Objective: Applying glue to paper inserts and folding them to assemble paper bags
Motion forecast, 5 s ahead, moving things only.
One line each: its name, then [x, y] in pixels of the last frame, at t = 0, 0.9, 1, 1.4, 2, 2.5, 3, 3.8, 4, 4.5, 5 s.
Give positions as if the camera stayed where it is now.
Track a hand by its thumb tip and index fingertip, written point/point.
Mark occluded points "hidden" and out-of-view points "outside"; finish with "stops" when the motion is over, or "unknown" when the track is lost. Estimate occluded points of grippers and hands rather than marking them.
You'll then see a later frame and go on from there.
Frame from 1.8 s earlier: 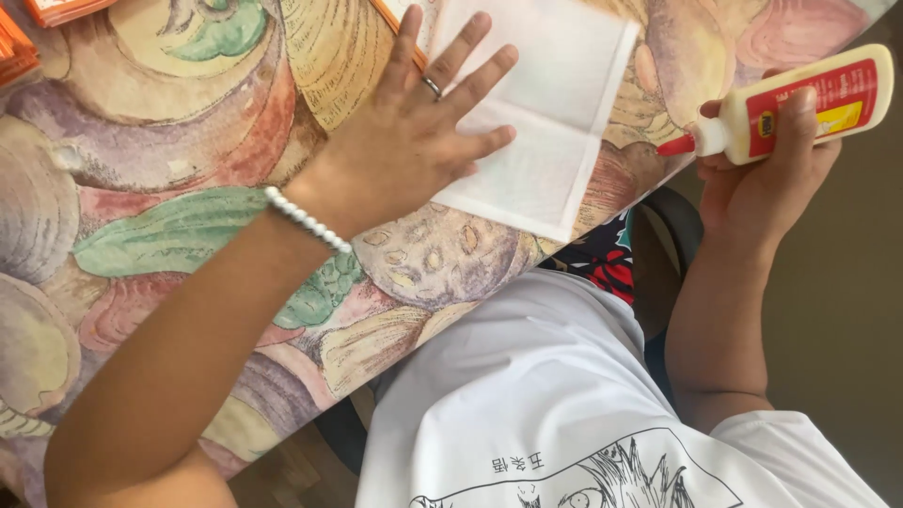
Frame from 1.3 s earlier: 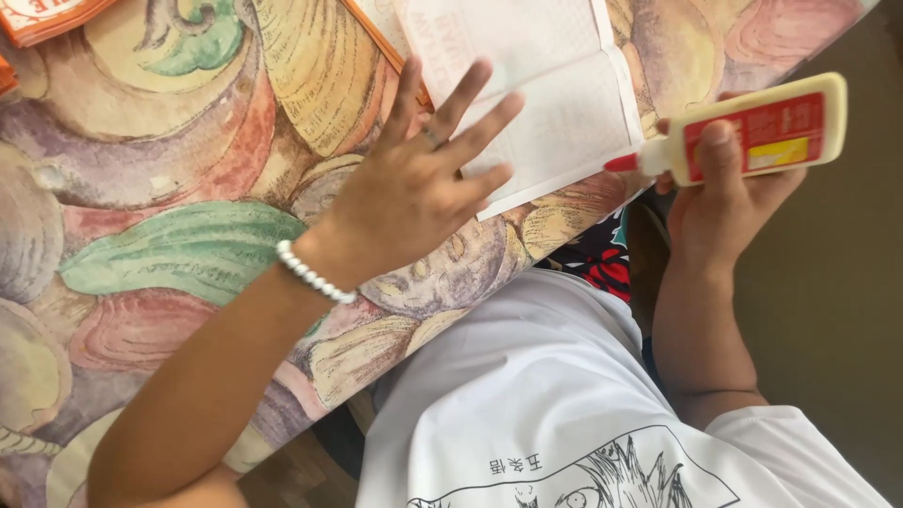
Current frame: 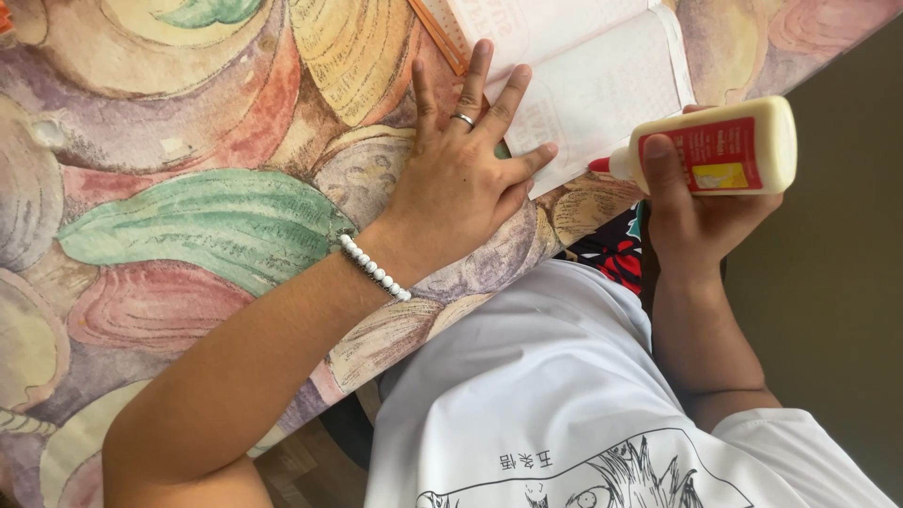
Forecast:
white glue bottle with red tip: [708, 151] [726, 140] [787, 119] [742, 137] [825, 103] [840, 93] [853, 80] outside outside stops
orange and white paper bag: [571, 71] [578, 76] [580, 77] [579, 74] [579, 74] [579, 72] [579, 71] [565, 83] [559, 89] [563, 86] [588, 91]
left hand: [541, 183]/[558, 158] [539, 184]/[559, 155] [539, 181]/[558, 158] [535, 182]/[558, 154] [537, 183]/[557, 155] [535, 181]/[558, 153] [535, 181]/[558, 153] [513, 170]/[519, 180] [515, 174]/[522, 182] [513, 177]/[527, 180] [520, 179]/[515, 181]
right hand: [659, 134]/[689, 129] [685, 115]/[714, 105] [751, 93]/[793, 103] [705, 118]/[730, 107] [791, 80]/[844, 95] [817, 71]/[857, 91] [827, 54]/[852, 73] outside [599, 54]/outside [616, 49]/outside [634, 70]/outside

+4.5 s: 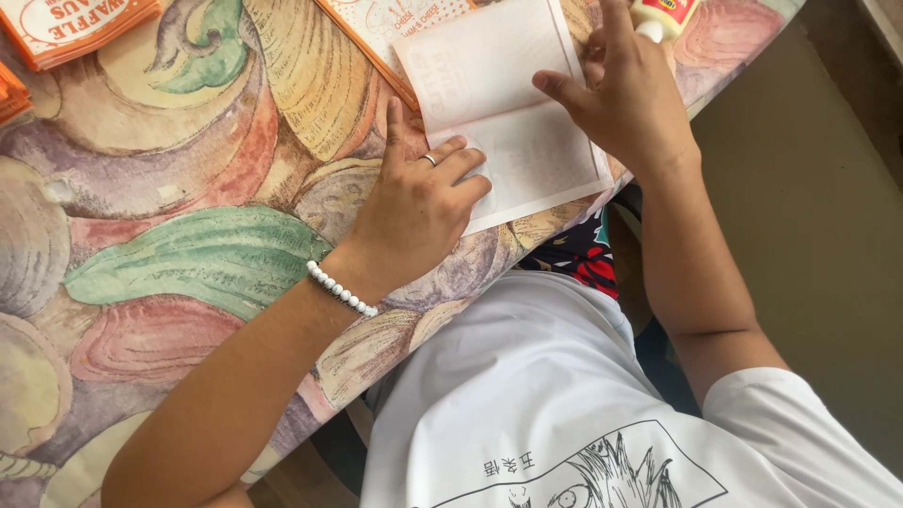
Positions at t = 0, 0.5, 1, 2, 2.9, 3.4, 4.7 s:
orange and white paper bag: [501, 113] [520, 114] [512, 254] [519, 153] [500, 181] [490, 177] [523, 160]
left hand: [468, 193]/[481, 195] [473, 194]/[470, 196] [487, 170]/[511, 220] [471, 163]/[458, 90] [463, 164]/[476, 151] [449, 163]/[460, 134] [432, 135]/[433, 125]
right hand: [543, 80]/outside [555, 93]/[559, 28] [541, 203]/[548, 191] [538, 124]/[584, 32] [531, 149]/[547, 72] [545, 118]/[556, 118] [583, 123]/outside

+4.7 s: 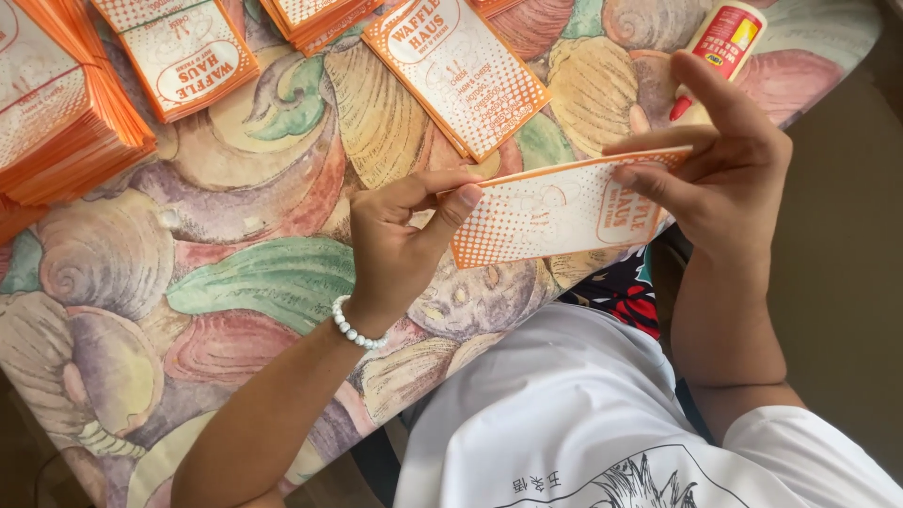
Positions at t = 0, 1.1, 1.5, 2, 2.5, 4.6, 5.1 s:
orange and white paper bag: [557, 212] [567, 209] [541, 221] [564, 207] [561, 212] hidden hidden
orange and white paper bag: [457, 71] [457, 71] [457, 71] [457, 71] [457, 71] [457, 71] [504, 59]
left hand: [474, 190]/[476, 179] [491, 208]/[478, 170] [526, 288]/[508, 218] [524, 284]/[508, 217] [523, 285]/[507, 218] [481, 214]/[463, 149] [493, 222]/[470, 144]
right hand: [617, 179]/[682, 60] [615, 127]/[619, 110] [537, 194]/[535, 185] [601, 129]/[605, 140] [594, 145]/[587, 148] [579, 10]/[577, 9] [578, 67]/[582, 62]

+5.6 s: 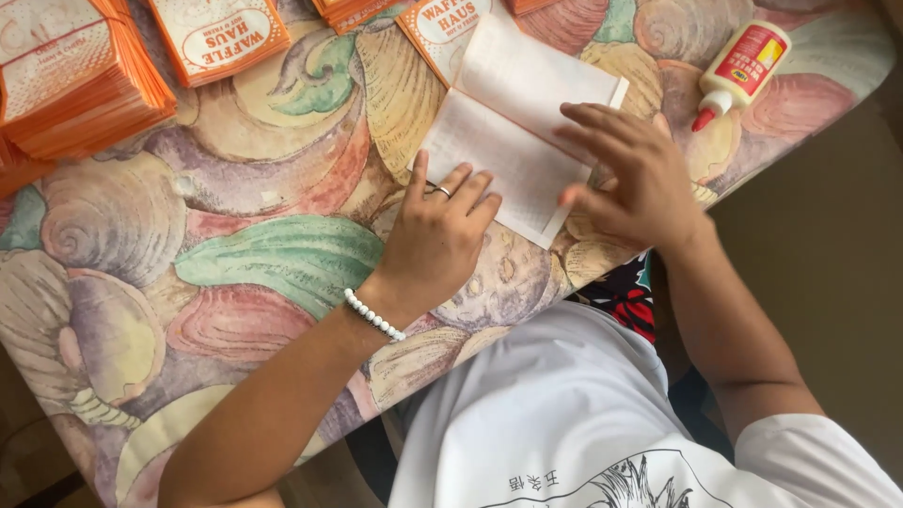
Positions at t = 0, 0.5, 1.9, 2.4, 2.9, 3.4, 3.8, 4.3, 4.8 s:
white glue bottle with red tip: [745, 66] [741, 58] [634, 206] [630, 228] [636, 231] [671, 195] [671, 196] [684, 187] [692, 181]
orange and white paper bag: [515, 130] [541, 133] [538, 146] stops
left hand: [480, 217]/[497, 198] [506, 221]/[504, 202] [522, 242]/[524, 184] stops
right hand: [551, 203]/[553, 138] [729, 47]/[797, 35] [590, 202]/[621, 222] [593, 224]/[657, 226] [603, 226]/[674, 237] [639, 179]/[659, 199] [636, 184]/[670, 202] [652, 172]/[665, 195] [659, 166]/[670, 184]

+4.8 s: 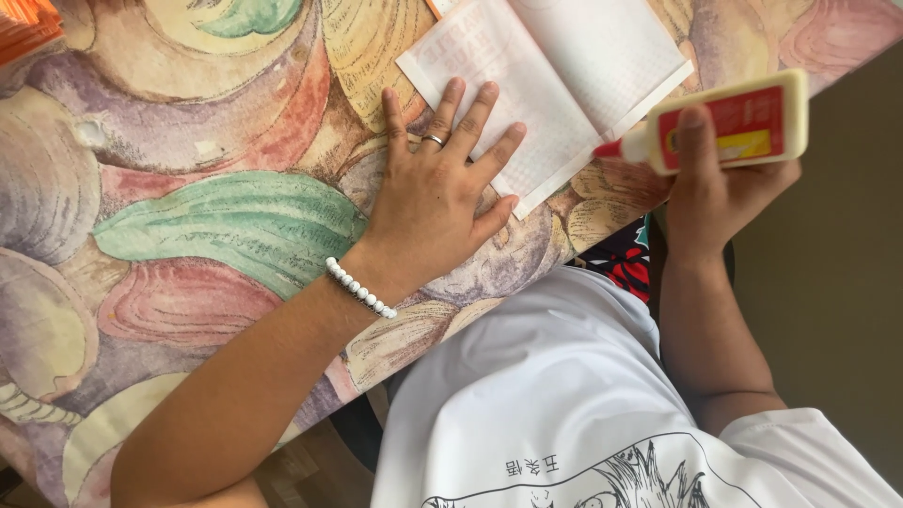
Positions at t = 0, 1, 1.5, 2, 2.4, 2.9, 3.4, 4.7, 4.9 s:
white glue bottle with red tip: [721, 127] [787, 141] [668, 166] [669, 160] [643, 167] [703, 145] [745, 123] [838, 44] [761, 16]
left hand: [521, 201]/[525, 127] [529, 178]/[531, 154] [518, 196]/[520, 153] [517, 192]/[519, 155] [517, 193]/[519, 156] [517, 194]/[521, 153] [516, 192]/[521, 154] [515, 200]/[521, 162] [520, 215]/[515, 181]
right hand: [686, 108]/[694, 131] [728, 137]/[773, 137] [614, 157]/[642, 166] [633, 148]/[679, 166] [613, 156]/[649, 168] [670, 131]/[696, 150] [710, 110]/[732, 130] [809, 34]/[798, 61] [755, 6]/[802, 52]

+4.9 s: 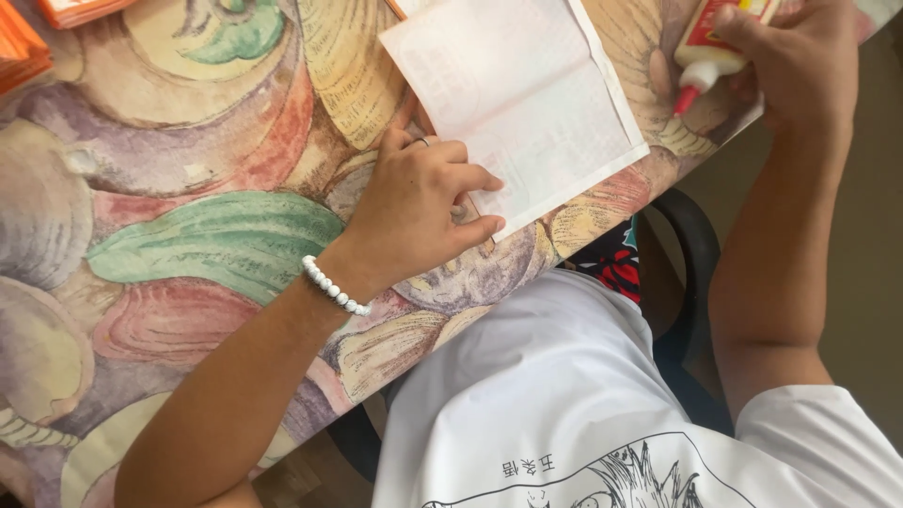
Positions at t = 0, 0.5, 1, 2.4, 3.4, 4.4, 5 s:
white glue bottle with red tip: [724, 28] [740, 3] stops
orange and white paper bag: [515, 102] [531, 131] [559, 191] [553, 180] [527, 161] [507, 98] [515, 129]
left hand: [504, 226]/[498, 193] [487, 214]/[495, 196] [393, 120]/[433, 133] [501, 132]/[508, 106] [453, 127]/[457, 110] [411, 67]/[395, 71] [404, 91]/[407, 90]
right hand: [723, 16]/[770, 59] [545, 79]/outside [610, 140]/[625, 126] [598, 108]/[658, 23] [662, 28]/[655, 48] [594, 54]/outside [582, 50]/outside

